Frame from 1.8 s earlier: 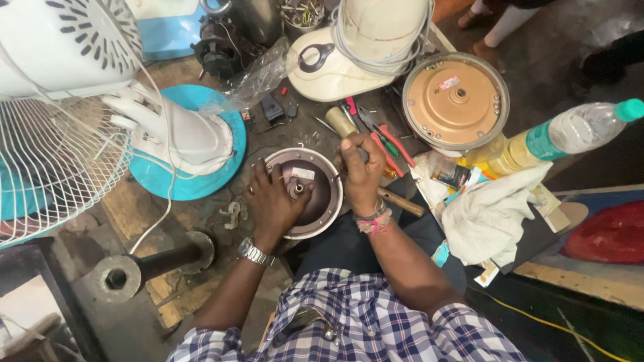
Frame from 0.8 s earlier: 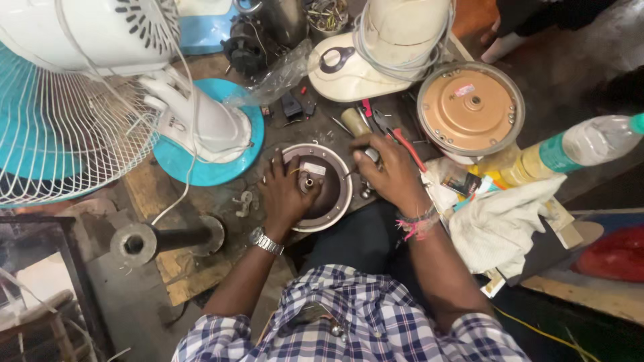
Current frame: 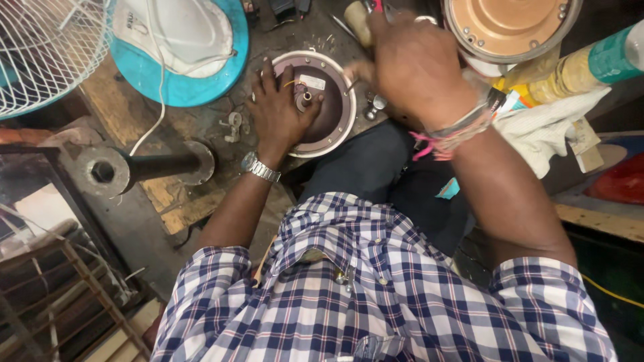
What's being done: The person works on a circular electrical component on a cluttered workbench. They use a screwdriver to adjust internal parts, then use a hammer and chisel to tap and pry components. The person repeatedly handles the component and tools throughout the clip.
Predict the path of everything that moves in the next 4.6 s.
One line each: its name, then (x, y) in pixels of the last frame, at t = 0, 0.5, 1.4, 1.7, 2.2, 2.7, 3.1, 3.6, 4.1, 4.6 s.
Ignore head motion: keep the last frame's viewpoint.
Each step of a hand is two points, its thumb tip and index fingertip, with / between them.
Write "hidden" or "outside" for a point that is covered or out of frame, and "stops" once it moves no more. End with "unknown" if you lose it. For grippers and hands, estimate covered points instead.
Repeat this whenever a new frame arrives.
long screwdriver with black and amber handle: (357, 80) (407, 61) (555, 1) outside (434, 67) (442, 40) (509, 22) (420, 67) (396, 68) (380, 69)
left hand: (321, 99)/(288, 67) (328, 92)/(302, 57) (323, 99)/(291, 65) (323, 99)/(290, 65) (321, 102)/(290, 68) (318, 100)/(283, 68) (313, 116)/(281, 79) (302, 118)/(263, 80) (321, 104)/(285, 60) (323, 104)/(277, 71)
right hand: (360, 68)/(375, 49) (353, 63)/(366, 32) outside (457, 30)/(478, 4) (449, 95)/(464, 86) (489, 50)/(527, 24) (531, 51)/(636, 22) (436, 71)/(478, 40) (401, 72)/(422, 33) (385, 71)/(400, 32)

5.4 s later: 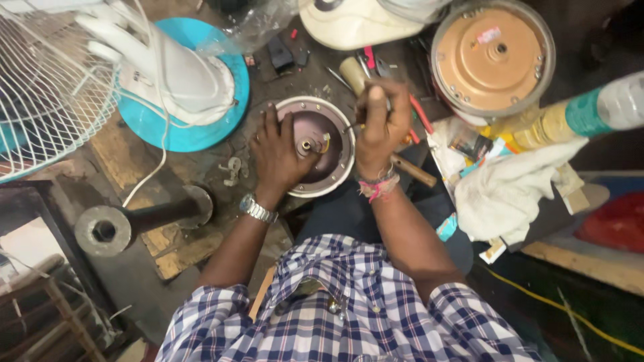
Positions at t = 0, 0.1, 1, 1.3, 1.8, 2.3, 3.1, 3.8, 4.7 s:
right hand: (379, 86)/(370, 85) (374, 89)/(368, 94) (354, 123)/(388, 102) (349, 100)/(364, 69) (367, 119)/(392, 89) (365, 114)/(390, 90) (347, 125)/(373, 87) (346, 88)/(349, 89) (390, 102)/(385, 106)

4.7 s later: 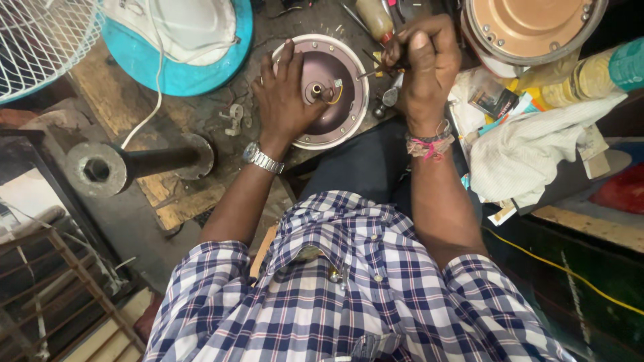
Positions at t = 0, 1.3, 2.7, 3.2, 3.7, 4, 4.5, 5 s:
long screwdriver with black and amber handle: (389, 63) hidden (381, 54) (378, 53) (387, 51) (413, 82) (414, 125) (352, 137)
ball-peen hammer with wooden handle: (396, 100) (396, 100) (396, 100) (396, 100) (396, 100) (396, 100) (396, 100) (425, 114)
left hand: (332, 92)/(297, 52) (333, 92)/(297, 48) (332, 90)/(293, 50) (328, 91)/(290, 49) (324, 88)/(287, 46) (322, 95)/(293, 50) (332, 122)/(337, 48) (366, 148)/(365, 120)
right hand: (420, 36)/(411, 42) (356, 37)/(365, 40) (406, 27)/(398, 33) (409, 28)/(395, 37) (387, 28)/(392, 23) (429, 86)/(450, 70) (446, 143)/(457, 133) (417, 119)/(427, 108)

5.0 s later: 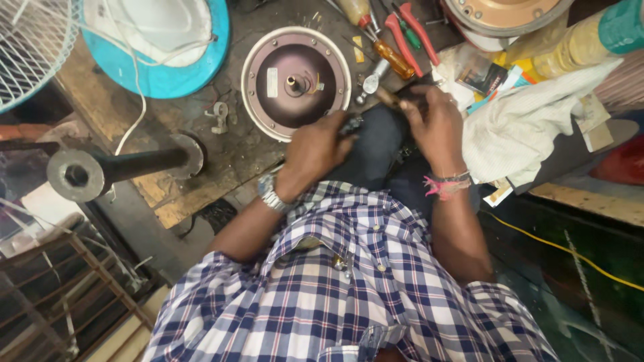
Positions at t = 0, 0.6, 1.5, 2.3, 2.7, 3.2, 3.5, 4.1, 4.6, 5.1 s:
round mauve fan motor housing with white rim: (296, 84) (298, 81) (295, 85) (295, 85) (295, 85) (295, 85) (300, 102) (289, 82) stops
long screwdriver with black and amber handle: (337, 131) (246, 140) (393, 126) (399, 105) (395, 102) (397, 101) (397, 117) (366, 151) (316, 175) (333, 155)
ball-peen hammer with wooden handle: (392, 101) (394, 101) (484, 113) (501, 133) (510, 133) (571, 183) (500, 124) (462, 134) (389, 122) (404, 64)
left hand: (353, 141)/(349, 112) (286, 140)/(297, 103) (443, 151)/(433, 112) (454, 116)/(439, 81) (450, 110)/(435, 77) (450, 107)/(436, 78) (441, 112)/(426, 82) (417, 178)/(410, 152) (347, 189)/(358, 166) (358, 163)/(365, 136)
right hand: (402, 107)/(412, 95) (410, 60)/(423, 40) (466, 123)/(475, 119) (491, 134)/(500, 140) (503, 134)/(514, 133) outside/(624, 167) (508, 131)/(507, 143) (457, 149)/(466, 142) (403, 142)/(393, 116) (417, 89)/(422, 68)

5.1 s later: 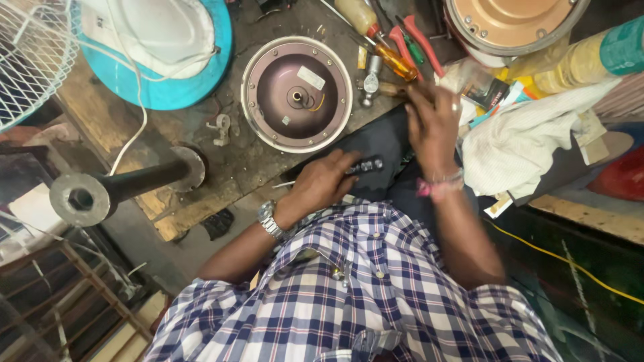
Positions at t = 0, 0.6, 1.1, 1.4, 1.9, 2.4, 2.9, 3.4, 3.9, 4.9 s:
round mauve fan motor housing with white rim: (297, 95) (309, 103) (300, 104) (298, 101) (292, 102) (292, 103) (290, 104) (288, 102) (287, 101) (293, 105)
long screwdriver with black and amber handle: (330, 175) (402, 110) (375, 97) (386, 92) (371, 91) (360, 91) (349, 77) (351, 71) (343, 64) hidden
ball-peen hammer with wooden handle: (392, 90) (377, 101) stops
left hand: (354, 181)/(359, 155) (297, 127)/(272, 57) (300, 122)/(267, 73) (304, 128)/(275, 75) (307, 127)/(286, 72) (307, 128)/(286, 75) (307, 127)/(285, 74) (307, 117)/(277, 71) (306, 118)/(276, 74) (308, 110)/(278, 68)
right hand: (407, 109)/(410, 90) (395, 128)/(421, 95) (363, 113)/(387, 69) (380, 96)/(425, 53) (369, 92)/(403, 57) (352, 97)/(362, 66) (340, 82)/(348, 51) (372, 45)/(367, 40) (347, 65)/(347, 79) (316, 57)/(325, 39)

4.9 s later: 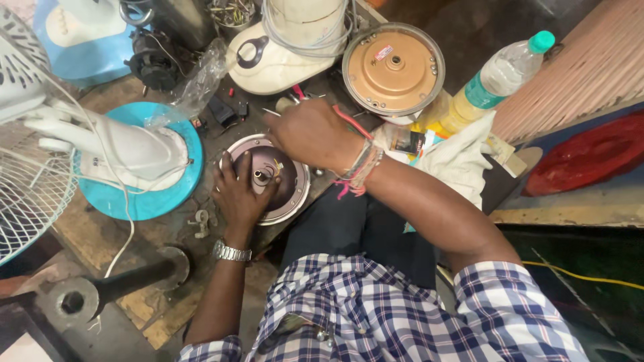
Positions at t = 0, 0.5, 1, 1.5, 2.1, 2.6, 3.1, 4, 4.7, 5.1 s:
long screwdriver with black and amber handle: hidden hidden (339, 176) (337, 189) (351, 171) (349, 211) (340, 193) (328, 181) stops
left hand: (278, 181)/(247, 153) (277, 181)/(246, 154) (277, 182)/(246, 154) (234, 172)/(226, 154) (229, 166)/(227, 157) (227, 169)/(227, 159) (209, 168)/(202, 164) (207, 237)/(206, 233) (248, 232)/(248, 227) (297, 169)/(293, 159)
right hand: (271, 138)/(276, 124) (294, 149)/(271, 132) (351, 194)/(349, 178) (352, 217)/(340, 208) (362, 204)/(340, 195) (348, 223)/(350, 198) (339, 209)/(335, 197) (330, 208)/(326, 198) (331, 209)/(326, 197) (334, 205)/(329, 192)

